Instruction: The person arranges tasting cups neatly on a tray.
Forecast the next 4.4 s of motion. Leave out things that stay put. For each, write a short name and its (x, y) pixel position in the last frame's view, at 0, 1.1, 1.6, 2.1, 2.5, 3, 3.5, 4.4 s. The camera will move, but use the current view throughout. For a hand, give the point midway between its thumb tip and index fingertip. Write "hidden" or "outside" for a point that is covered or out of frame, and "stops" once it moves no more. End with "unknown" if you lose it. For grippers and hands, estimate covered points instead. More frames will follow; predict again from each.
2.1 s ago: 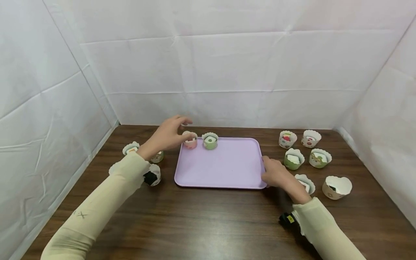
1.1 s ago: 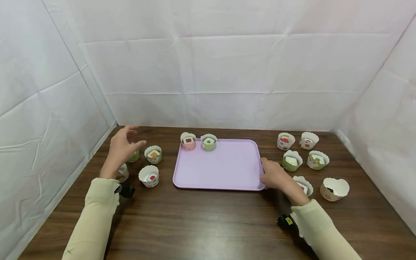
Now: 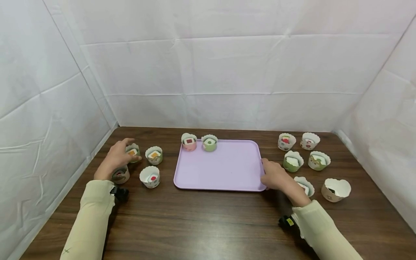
green paper cup with orange-centered sushi: (133, 153) (133, 152) (136, 144) (144, 139) (152, 139) (159, 137) (174, 133) (210, 137)
left hand: (142, 148) (141, 147) (144, 140) (152, 136) (159, 136) (166, 134) (182, 131) (215, 135)

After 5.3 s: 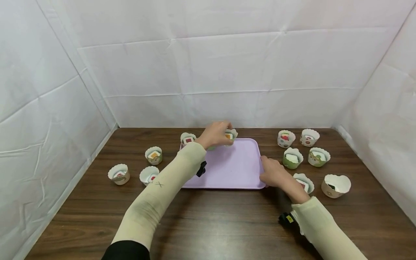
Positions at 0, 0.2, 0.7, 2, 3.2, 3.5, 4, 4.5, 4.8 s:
left hand: (233, 136) (234, 137) (234, 140) (215, 129) (162, 141) (160, 145) (159, 148) stops

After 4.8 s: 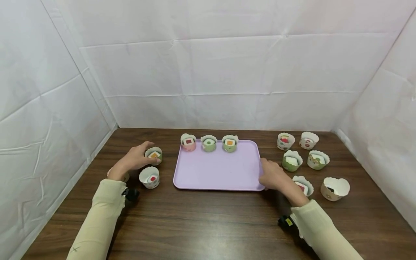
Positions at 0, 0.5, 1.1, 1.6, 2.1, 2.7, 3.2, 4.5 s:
green cartoon-print cup with orange-centered sushi: (153, 156) (154, 156) (154, 155) (154, 152) (156, 151) (169, 149) (201, 148) (252, 140)
left hand: (160, 150) (161, 151) (161, 150) (161, 147) (164, 145) (176, 143) (207, 144) (254, 140)

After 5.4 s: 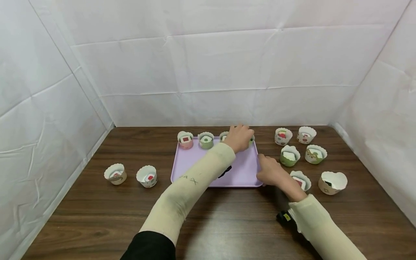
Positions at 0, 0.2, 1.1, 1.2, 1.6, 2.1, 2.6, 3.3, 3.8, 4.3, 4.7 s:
white printed paper cup with sushi: (115, 174) (115, 174) (115, 174) (115, 174) (115, 174) (115, 174) (115, 174) (115, 174) (115, 172) (119, 161) (137, 152)
left hand: (249, 139) (249, 139) (210, 139) (201, 138) (160, 137) (138, 148) (127, 165) (127, 170) (126, 167) (130, 156) (147, 147)

